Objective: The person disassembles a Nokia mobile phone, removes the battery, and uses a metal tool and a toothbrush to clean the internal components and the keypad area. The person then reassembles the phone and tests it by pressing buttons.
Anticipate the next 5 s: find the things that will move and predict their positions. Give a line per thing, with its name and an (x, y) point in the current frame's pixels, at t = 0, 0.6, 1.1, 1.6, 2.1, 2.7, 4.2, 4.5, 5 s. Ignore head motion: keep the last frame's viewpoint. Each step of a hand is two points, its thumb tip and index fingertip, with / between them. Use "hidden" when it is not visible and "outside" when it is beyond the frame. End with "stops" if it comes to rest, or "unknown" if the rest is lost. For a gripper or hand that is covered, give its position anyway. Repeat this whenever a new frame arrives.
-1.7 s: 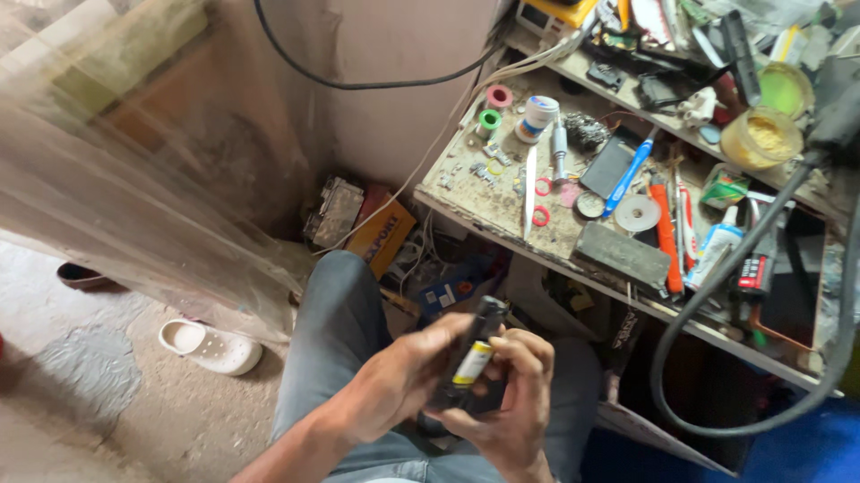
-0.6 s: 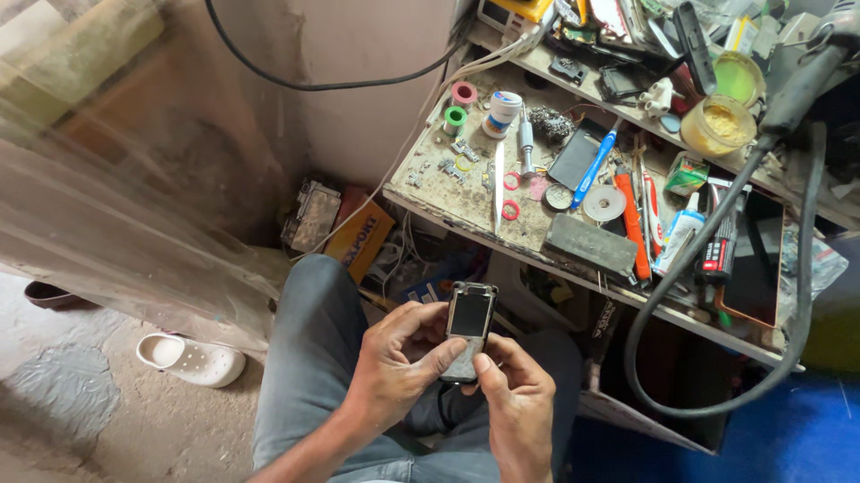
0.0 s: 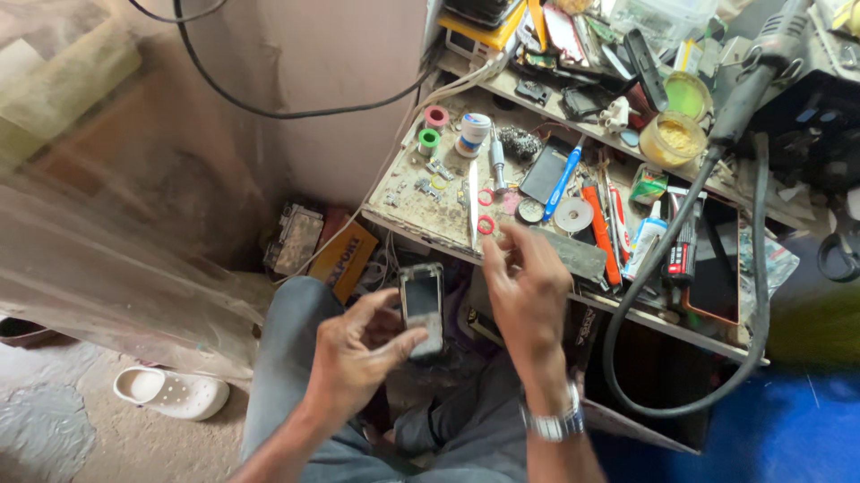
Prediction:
Nokia phone body without cover: (423, 311) (431, 191) stops
metal tweezers: (473, 201) (526, 203) (505, 230) (502, 229) (499, 230) (500, 229) (520, 226) (521, 201) (480, 155)
left hand: (419, 335)/(407, 294) (433, 208)/(423, 175) (431, 210)/(424, 181) (435, 214)/(424, 183) (433, 215)/(423, 180) (433, 215)/(423, 178) (431, 214)/(423, 177) (427, 219)/(422, 178) (424, 215)/(419, 176)
right hand: (487, 246)/(501, 233) (497, 211)/(510, 189) (463, 214)/(468, 211) (459, 213)/(465, 211) (456, 215)/(463, 211) (457, 215)/(464, 211) (486, 210)/(474, 210) (490, 204)/(480, 192) (417, 189)/(466, 159)

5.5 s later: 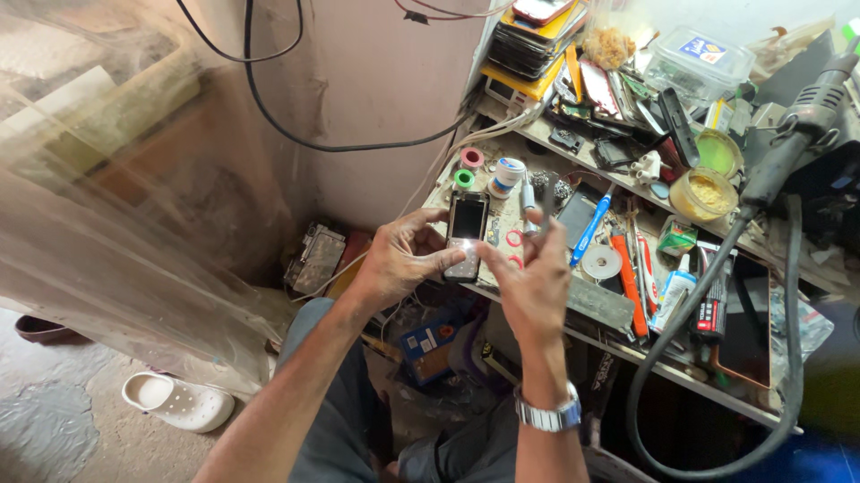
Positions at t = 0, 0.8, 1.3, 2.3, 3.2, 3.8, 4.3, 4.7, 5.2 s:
metal tweezers: (547, 212) (516, 248) (513, 251) (510, 250) (503, 245) (508, 259) stops
black phone front cover with keypad: (618, 150) (618, 150) (618, 150) (618, 150) (618, 150) (616, 152) (662, 172) (637, 243) (615, 269)
right hand: (479, 246)/(529, 218) (510, 249)/(518, 243) (507, 251)/(515, 243) (506, 254)/(515, 243) (525, 246)/(542, 225) (601, 170)/(610, 163) (720, 162)/(710, 163) (696, 223)/(680, 225) (661, 238)/(648, 238)

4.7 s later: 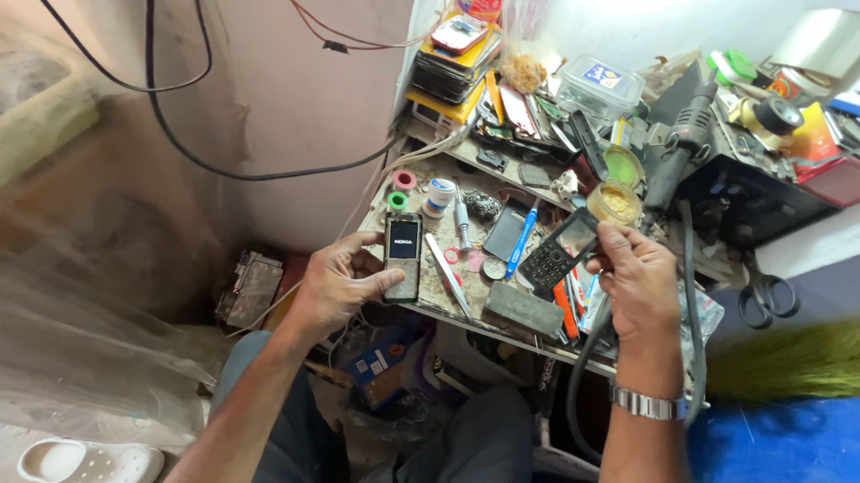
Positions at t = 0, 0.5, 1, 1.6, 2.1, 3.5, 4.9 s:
black phone front cover with keypad: (560, 250) (544, 274) (538, 288) stops
right hand: (607, 229)/(595, 231) (581, 243)/(571, 244) (560, 251)/(547, 252) (604, 308)/(596, 284) (445, 448)/(443, 442) (439, 427)/(437, 426) (439, 434)/(439, 430)

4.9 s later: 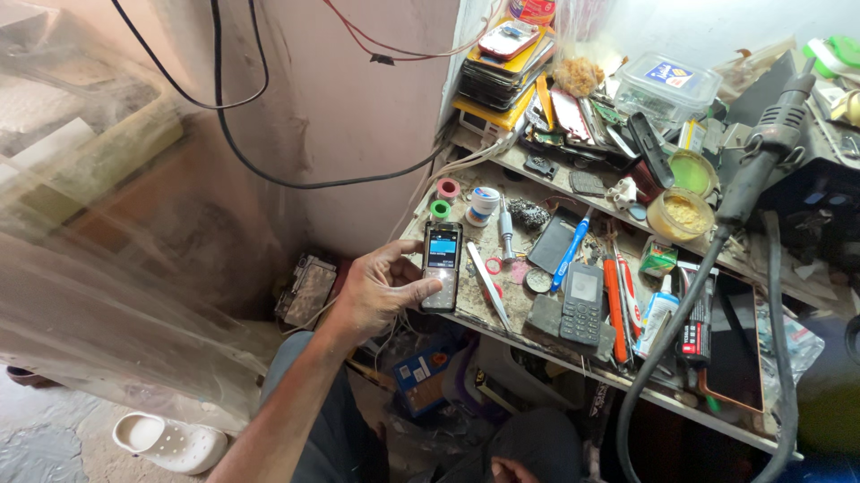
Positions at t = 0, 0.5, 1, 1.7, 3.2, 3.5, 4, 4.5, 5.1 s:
Nokia phone body without cover: (441, 266) (445, 266) (444, 267) (445, 266) (448, 263) (460, 267) (473, 258) (469, 251) (469, 270)
metal tweezers: (488, 284) (488, 280) (521, 275) (516, 302) (519, 275) (502, 281) hidden hidden hidden
left hand: (437, 284)/(435, 249) (443, 284)/(441, 249) (441, 285)/(437, 249) (441, 286)/(437, 249) (445, 272)/(443, 243) (457, 269)/(458, 241) (472, 265)/(471, 243) (485, 268)/(457, 263) (472, 273)/(476, 285)
right hand: (485, 445)/(486, 442) (498, 302)/(510, 286) (501, 278)/(500, 271) (482, 292)/(485, 287) (501, 287)/(512, 277) (491, 298)/(514, 286) (472, 277)/(478, 272) (472, 285)/(485, 265) (442, 320)/(482, 262)

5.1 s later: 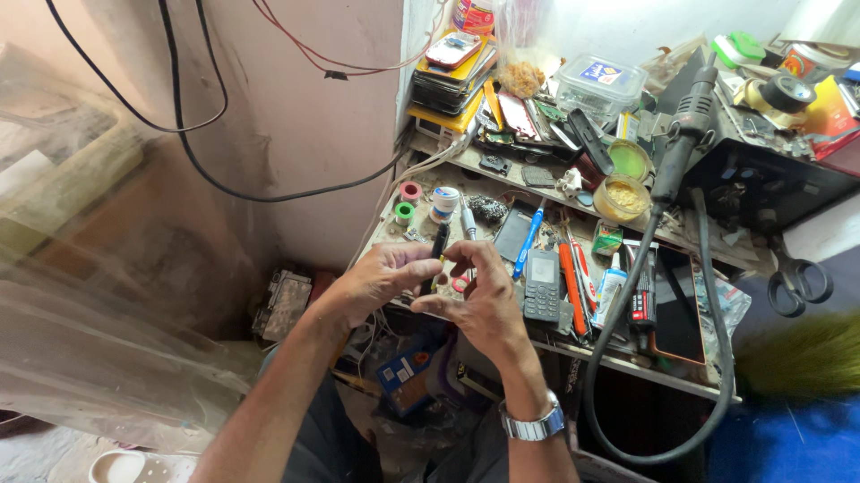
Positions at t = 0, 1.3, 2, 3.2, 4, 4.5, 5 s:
Nokia phone body without cover: (434, 260) (413, 253) (407, 264) stops
black phone front cover with keypad: (542, 284) (542, 284) (507, 314) (403, 440) (392, 419) (419, 409) (420, 415)
left hand: (438, 263)/(443, 274) (430, 273)/(400, 230) (437, 341)/(427, 302) (386, 411)/(424, 398) (369, 387)/(400, 361) (398, 408)/(401, 391) (386, 398)/(399, 386)
right hand: (414, 309)/(447, 252) (476, 284)/(480, 270) (519, 329)/(525, 308) (408, 465)/(404, 405) (414, 461)/(428, 418) (445, 435)/(431, 431) (438, 442)/(441, 415)

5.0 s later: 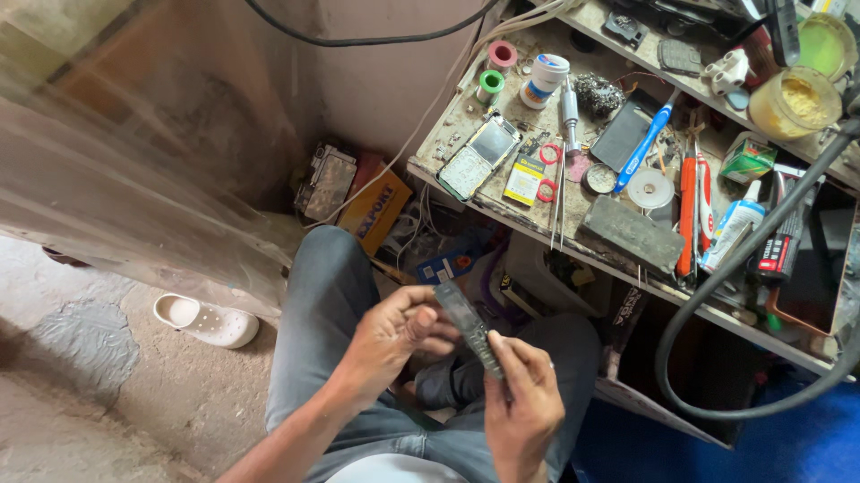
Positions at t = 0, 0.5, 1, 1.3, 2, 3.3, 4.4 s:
black phone front cover with keypad: (470, 333) (452, 341) (463, 361) (476, 376) (491, 370) (568, 386) (557, 370)
left hand: (436, 309)/(450, 298) (436, 316)/(474, 313) (459, 363)/(450, 372) (473, 380)/(459, 388) (470, 377)/(476, 368) (547, 393)/(537, 381) (556, 379)/(542, 370)
right hand: (485, 362)/(494, 336) (477, 364)/(478, 331) (478, 338)/(472, 342) (491, 328)/(481, 341) (483, 352)/(492, 342) (569, 374)/(567, 354) (596, 358)/(561, 350)

